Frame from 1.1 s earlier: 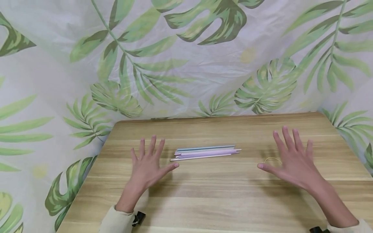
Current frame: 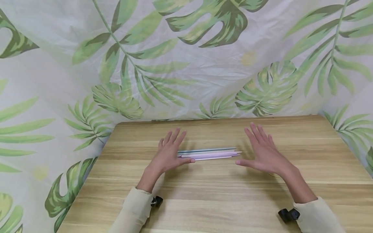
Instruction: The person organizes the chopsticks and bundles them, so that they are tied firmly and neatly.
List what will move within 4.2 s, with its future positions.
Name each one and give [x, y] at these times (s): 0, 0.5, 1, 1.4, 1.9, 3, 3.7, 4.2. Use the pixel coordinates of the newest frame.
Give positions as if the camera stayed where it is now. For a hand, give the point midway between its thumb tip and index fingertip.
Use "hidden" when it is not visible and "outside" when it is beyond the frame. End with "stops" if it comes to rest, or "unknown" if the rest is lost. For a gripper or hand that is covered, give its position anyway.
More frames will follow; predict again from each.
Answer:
left hand: [183, 145] [185, 144] [186, 148] [184, 151] [182, 156] [185, 159] stops
right hand: [233, 144] [224, 143] [220, 147] [218, 153] [219, 154] [220, 158] [221, 160] [222, 161]

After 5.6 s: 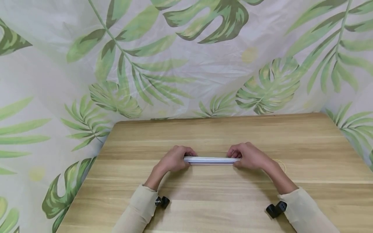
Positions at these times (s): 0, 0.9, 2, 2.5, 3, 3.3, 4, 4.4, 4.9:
bundle of pastel chopsticks: [212, 161] [212, 160] [214, 151] [214, 148] [214, 147] [215, 146] [215, 144] [216, 144] [217, 146]
left hand: [186, 161] [186, 160] [187, 154] [186, 149] [187, 149] [188, 149] [189, 145] [191, 146] [193, 149]
right hand: [224, 161] [223, 160] [225, 151] [225, 148] [226, 147] [226, 146] [225, 144] [223, 145] [222, 146]

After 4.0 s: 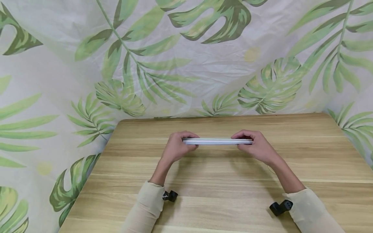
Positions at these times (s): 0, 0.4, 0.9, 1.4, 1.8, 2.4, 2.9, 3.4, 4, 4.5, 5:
left hand: [192, 143] [194, 144] [195, 147] [195, 147] [195, 149] [193, 150] [192, 151] [191, 151] [193, 151] stops
right hand: [227, 142] [225, 143] [224, 144] [224, 144] [224, 144] [223, 145] [222, 146] [223, 145] [229, 140] [231, 138] [232, 137]

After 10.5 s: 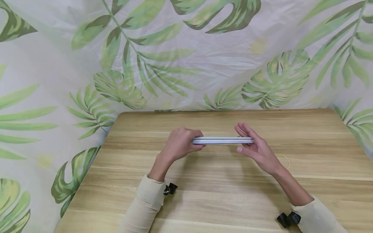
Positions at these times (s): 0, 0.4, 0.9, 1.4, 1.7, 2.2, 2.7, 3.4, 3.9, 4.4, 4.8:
yellow rubber band: [280, 162] [280, 162] [280, 162] [280, 162] [280, 162] [280, 162] [280, 162] [281, 164] [279, 165] [271, 155] [263, 147]
right hand: [232, 134] [233, 133] [233, 134] [255, 133] [267, 142] [273, 150] [271, 154] [271, 156] [270, 153] [264, 145] [255, 137]

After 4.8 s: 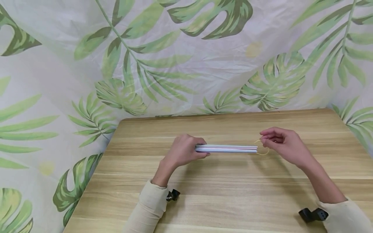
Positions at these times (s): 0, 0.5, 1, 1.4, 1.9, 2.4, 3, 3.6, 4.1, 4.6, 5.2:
bundle of pastel chopsticks: [226, 149] [225, 147] [221, 142] [220, 137] [217, 133] [214, 131] [217, 135] [216, 129] [219, 137] [220, 140] [225, 143]
yellow rubber band: [262, 147] [254, 146] [245, 141] [243, 139] [241, 144] [237, 143] [235, 149] [240, 143] [241, 147] [248, 147] [242, 148]
left hand: [200, 152] [200, 150] [198, 147] [196, 144] [193, 141] [192, 140] [194, 143] [194, 139] [195, 143] [196, 145] [199, 147]
right hand: [254, 138] [245, 137] [240, 142] [236, 145] [232, 146] [227, 151] [222, 153] [228, 141] [229, 142] [238, 134] [229, 142]

